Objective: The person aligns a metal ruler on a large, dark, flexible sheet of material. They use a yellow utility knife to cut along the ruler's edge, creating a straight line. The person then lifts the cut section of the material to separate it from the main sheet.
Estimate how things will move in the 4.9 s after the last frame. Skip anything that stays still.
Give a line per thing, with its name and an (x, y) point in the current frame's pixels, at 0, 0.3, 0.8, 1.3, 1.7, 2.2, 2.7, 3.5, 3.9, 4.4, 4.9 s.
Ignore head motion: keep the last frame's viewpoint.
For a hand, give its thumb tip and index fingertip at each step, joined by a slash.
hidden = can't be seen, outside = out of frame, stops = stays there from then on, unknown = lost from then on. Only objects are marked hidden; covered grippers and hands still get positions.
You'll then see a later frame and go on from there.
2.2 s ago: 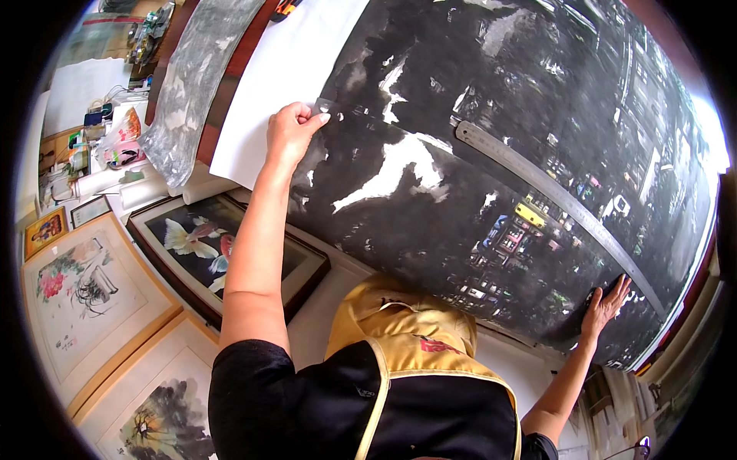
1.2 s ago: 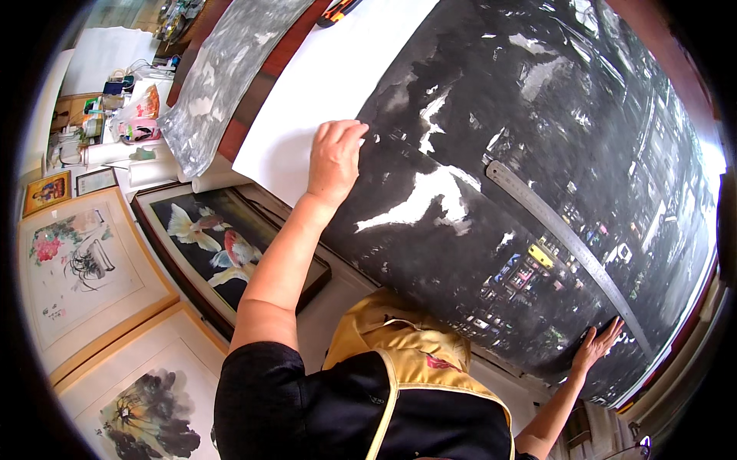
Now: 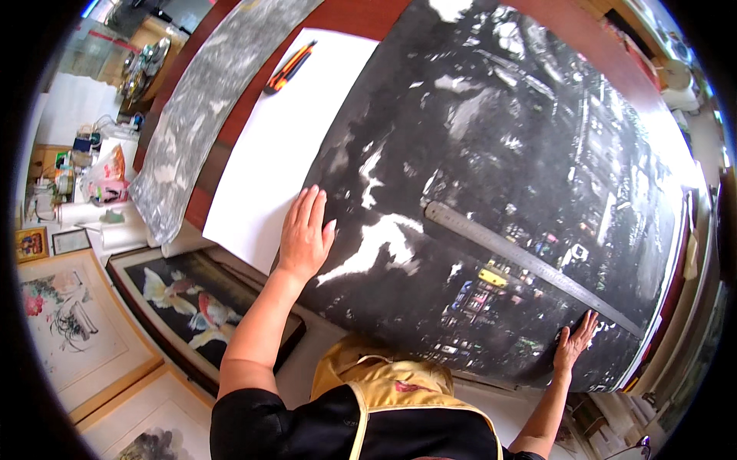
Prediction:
left hand: (332, 223)/(323, 192) (339, 223)/(333, 191) (343, 226)/(348, 197) (336, 226)/(341, 197) (335, 224)/(341, 197) unknown
right hand: (565, 325)/(591, 312) (564, 323)/(590, 310) (563, 323)/(590, 309) (557, 326)/(585, 310) (557, 326)/(585, 310) (558, 325)/(585, 310) (555, 321)/(584, 307) (581, 342)/(602, 330) (624, 354)/(635, 354) (625, 348)/(633, 348) (626, 351)/(630, 349)

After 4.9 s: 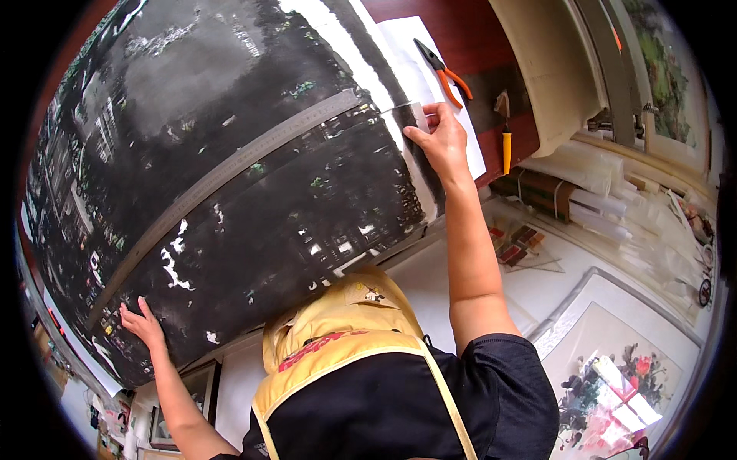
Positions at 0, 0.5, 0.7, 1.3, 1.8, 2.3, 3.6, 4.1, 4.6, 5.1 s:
right hand: (405, 131)/(422, 118) (415, 128)/(423, 125) (415, 123)/(422, 119) (412, 123)/(421, 109) (412, 126)/(412, 112) (410, 125)/(421, 110) (412, 115)/(418, 115) (414, 113)/(421, 117) (418, 111)/(425, 109) (414, 119)/(412, 109)

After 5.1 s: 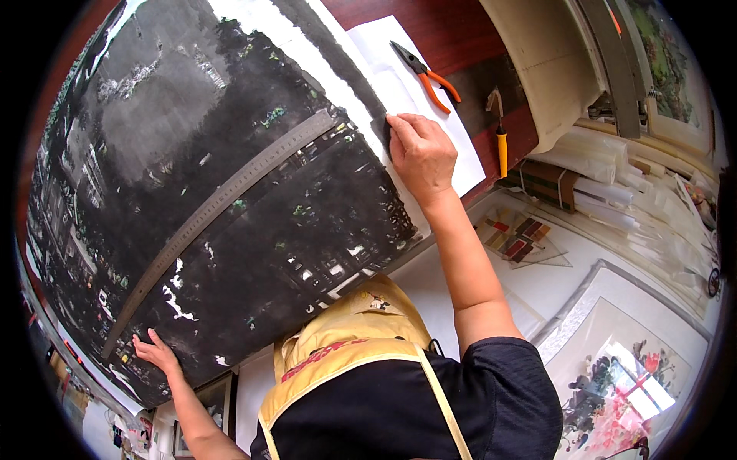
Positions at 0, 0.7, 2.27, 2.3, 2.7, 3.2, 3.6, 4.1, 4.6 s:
left hand: (148, 329)/(130, 333) (147, 330)/(130, 335) (161, 315)/(137, 328) (161, 315)/(137, 328) (162, 315)/(138, 318) (163, 320)/(148, 309) unknown
right hand: (397, 129)/(393, 119) (393, 138)/(393, 118) (380, 136)/(392, 95) (381, 135)/(393, 94) (387, 129)/(400, 88) unknown

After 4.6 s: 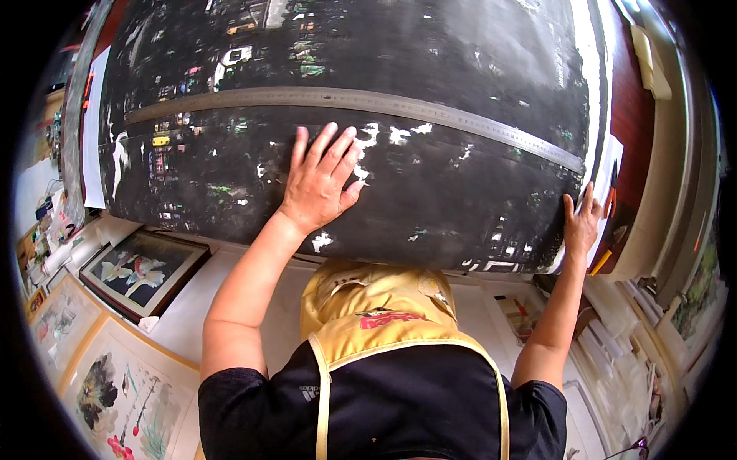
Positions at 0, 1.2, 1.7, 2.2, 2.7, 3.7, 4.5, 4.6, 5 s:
right hand: (566, 197)/(593, 183) (577, 215)/(585, 208) (585, 257)/(594, 248) (594, 222)/(604, 197) (556, 186)/(567, 169) unknown

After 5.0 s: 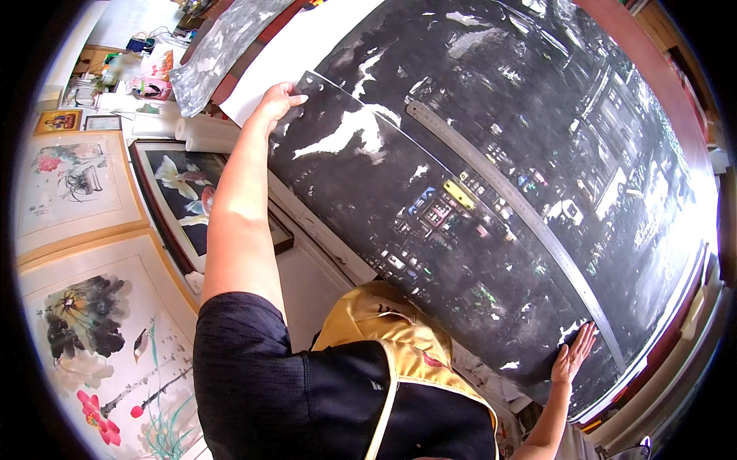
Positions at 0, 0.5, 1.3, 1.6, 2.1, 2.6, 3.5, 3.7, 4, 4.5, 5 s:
long dark painted paper strip with a yellow bus: (504, 309) (504, 307) (505, 308) (504, 307) (523, 303) (523, 303) (523, 303) (523, 303) (523, 303) (519, 314) (513, 312)
left hand: (305, 97)/(300, 95) (299, 91)/(297, 92) (300, 93)/(296, 77) (310, 96)/(314, 85) (336, 96)/(319, 77) (334, 97)/(315, 74) (334, 97)/(316, 75) (331, 95)/(315, 74) (329, 96)/(312, 74) (324, 92)/(308, 71) (324, 93)/(308, 72)

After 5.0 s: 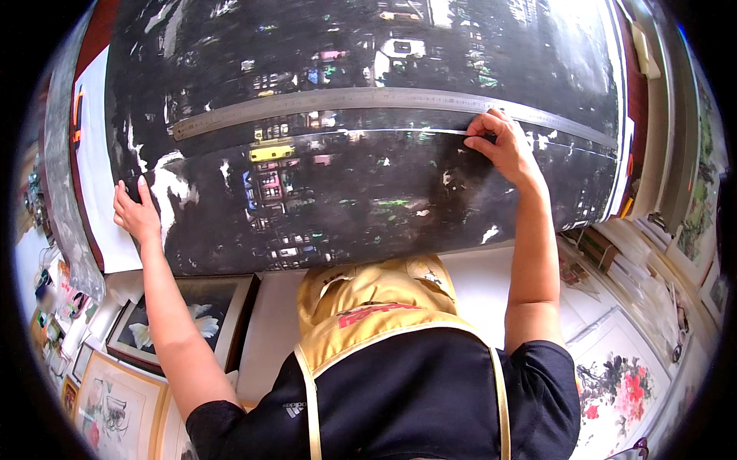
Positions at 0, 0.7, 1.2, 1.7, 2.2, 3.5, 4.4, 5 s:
right hand: (467, 143)/(473, 134) (463, 142)/(472, 135) (485, 137)/(497, 133) (487, 131)/(496, 123) (470, 157)/(473, 126) stops

